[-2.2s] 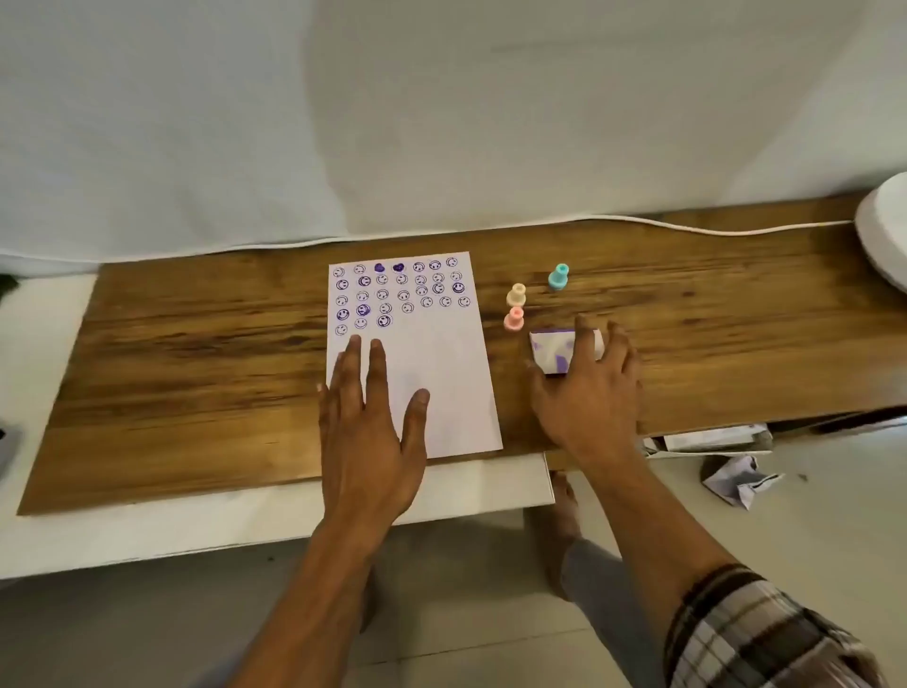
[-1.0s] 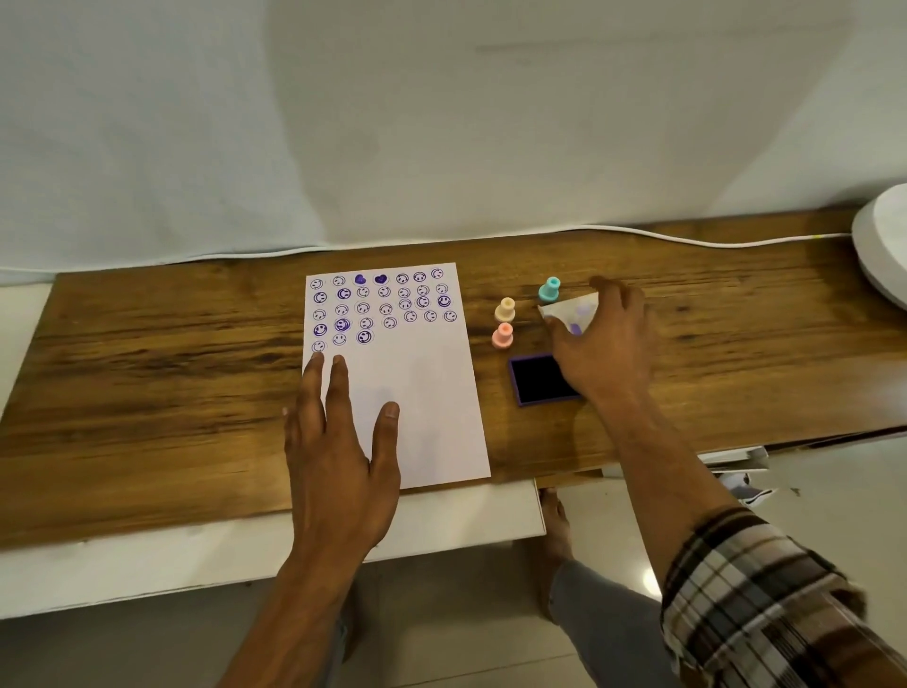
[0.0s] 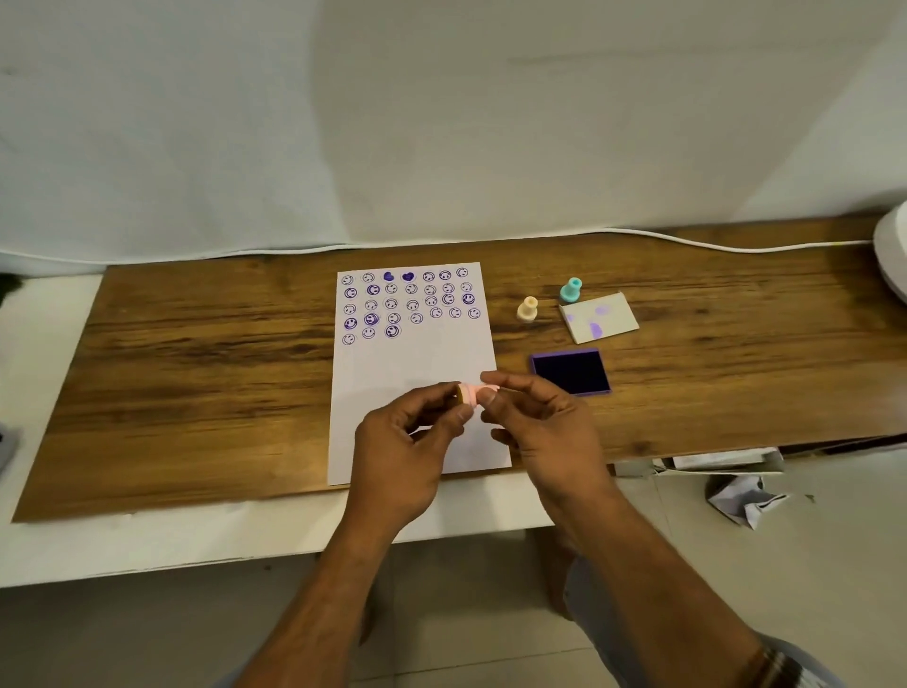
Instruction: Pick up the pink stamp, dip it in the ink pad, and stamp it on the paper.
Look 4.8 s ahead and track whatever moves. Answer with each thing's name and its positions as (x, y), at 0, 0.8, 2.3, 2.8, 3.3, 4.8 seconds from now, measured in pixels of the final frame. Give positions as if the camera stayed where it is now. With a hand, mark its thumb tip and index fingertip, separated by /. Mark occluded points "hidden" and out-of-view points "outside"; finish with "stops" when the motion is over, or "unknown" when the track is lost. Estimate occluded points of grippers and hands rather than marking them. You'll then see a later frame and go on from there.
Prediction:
pink stamp: (480, 394) (559, 356) (554, 366) (487, 340) (409, 327) (482, 316)
small round stamp cap: (463, 393) (432, 388) (422, 396) (404, 402) (399, 407) (405, 389)
left hand: (464, 410)/(458, 379) (432, 396)/(432, 384) (428, 407)/(422, 389) (405, 415)/(401, 391) (402, 417)/(395, 396) (407, 398)/(401, 382)
right hand: (483, 397)/(484, 374) (557, 358)/(570, 337) (555, 370)/(561, 358) (487, 344)/(494, 327) (418, 328)/(411, 310) (477, 317)/(485, 305)

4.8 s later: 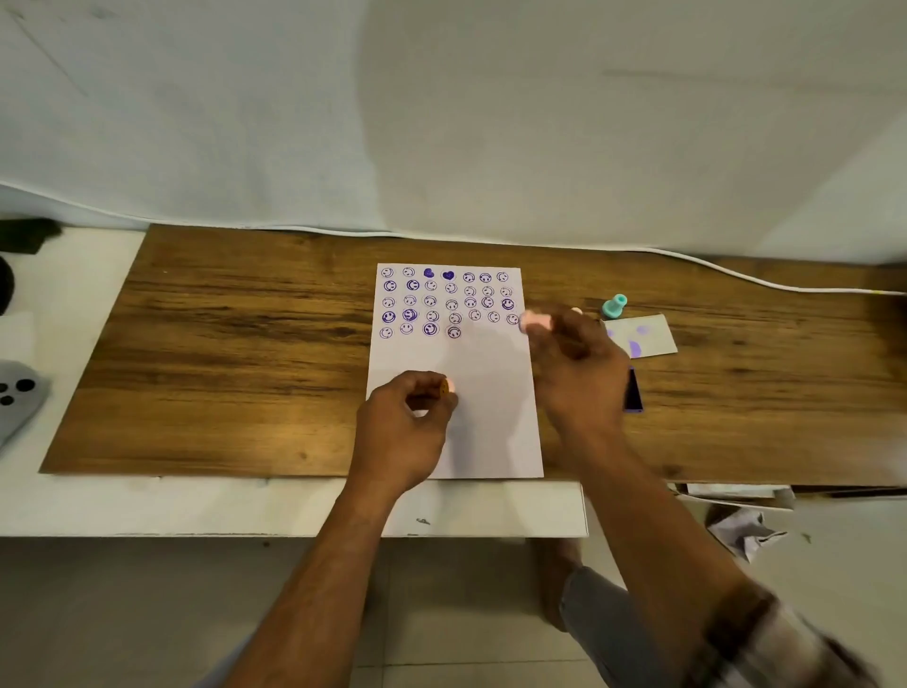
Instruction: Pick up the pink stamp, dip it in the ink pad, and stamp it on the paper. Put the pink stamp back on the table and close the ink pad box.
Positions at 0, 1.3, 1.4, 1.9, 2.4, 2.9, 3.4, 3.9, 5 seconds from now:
pink stamp: (536, 322) (511, 393) (511, 393) (558, 358) (564, 343) stops
small round stamp cap: (448, 386) (496, 396) (497, 396) hidden hidden hidden hidden hidden hidden
white ink-stained ink pad lid: (641, 336) (641, 336) (641, 336) (641, 336) (623, 332) (637, 333) (596, 382) (600, 382) (540, 415)
purple ink pad: (629, 390) (629, 390) (629, 390) (629, 390) (629, 390) (629, 390) (623, 379) (618, 371) (546, 406)
left hand: (451, 394)/(445, 378) (496, 403)/(496, 388) (496, 402)/(496, 389) (486, 392)/(477, 371) (459, 374)/(454, 357) (445, 372)/(443, 353) (444, 371)/(442, 351) (443, 371)/(440, 351) (545, 455)/(532, 392)
right hand: (531, 323)/(541, 311) (516, 400)/(523, 375) (515, 399)/(522, 375) (562, 358)/(572, 337) (592, 319)/(623, 298) (611, 331)/(691, 304) (565, 379)/(645, 352) (572, 380)/(648, 354) (505, 425)/(581, 368)

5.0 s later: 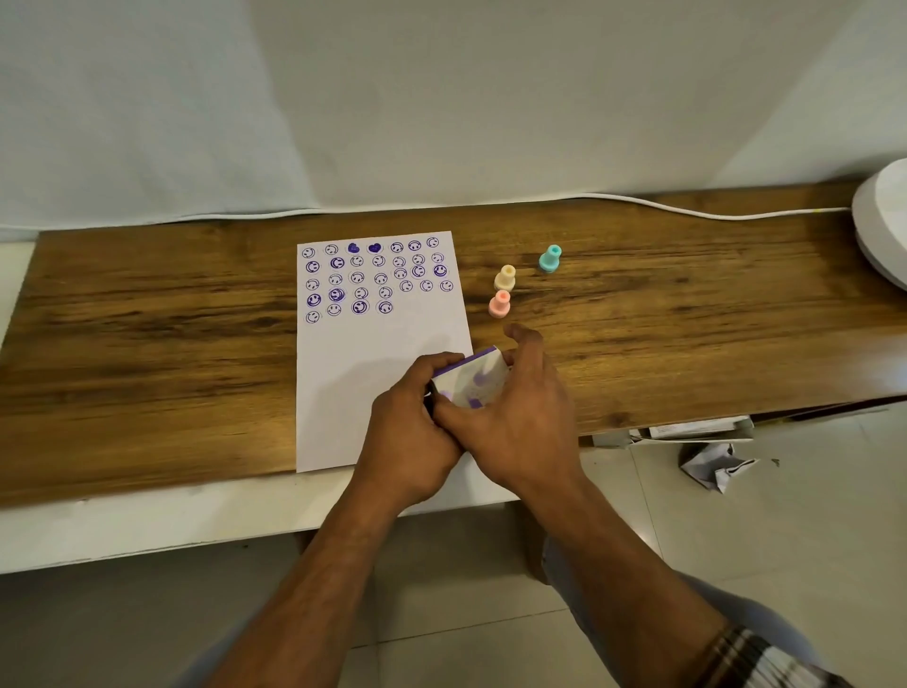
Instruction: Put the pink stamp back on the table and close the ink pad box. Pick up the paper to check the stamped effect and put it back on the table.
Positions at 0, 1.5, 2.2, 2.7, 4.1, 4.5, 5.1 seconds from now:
white paper sheet with purple stamp marks: (385, 345) (385, 345) (380, 344) (381, 320) (394, 321) stops
white ink-stained ink pad lid: (472, 382) (567, 344) stops
purple ink pad: (462, 372) (557, 323) stops
left hand: (481, 421)/(461, 359) (385, 381)/(315, 342) (335, 364)/(325, 354) (316, 359)/(314, 340) (327, 364)/(321, 350) stops
right hand: (432, 397)/(509, 326) (425, 413)/(436, 368) (430, 414)/(438, 372) (463, 341)/(477, 325) (477, 338)/(482, 336) stops

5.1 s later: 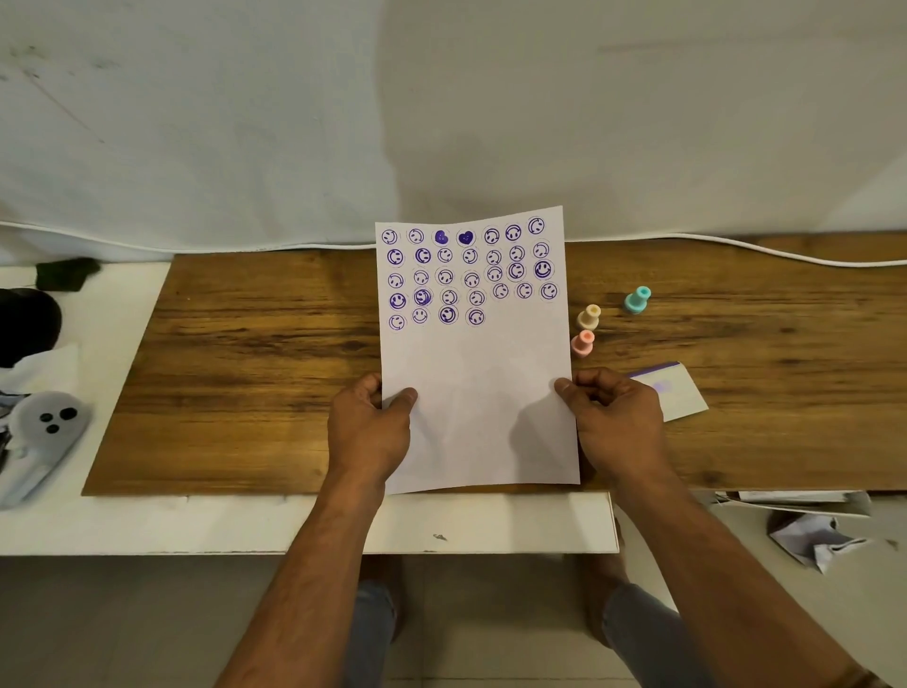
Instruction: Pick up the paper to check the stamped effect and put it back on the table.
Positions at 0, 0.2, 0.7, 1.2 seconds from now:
white paper sheet with purple stamp marks: (476, 352) (477, 351) (476, 351) (481, 376)
left hand: (412, 388)/(409, 377) (412, 388)/(411, 377) (411, 390)/(407, 378) (421, 400)/(399, 359)

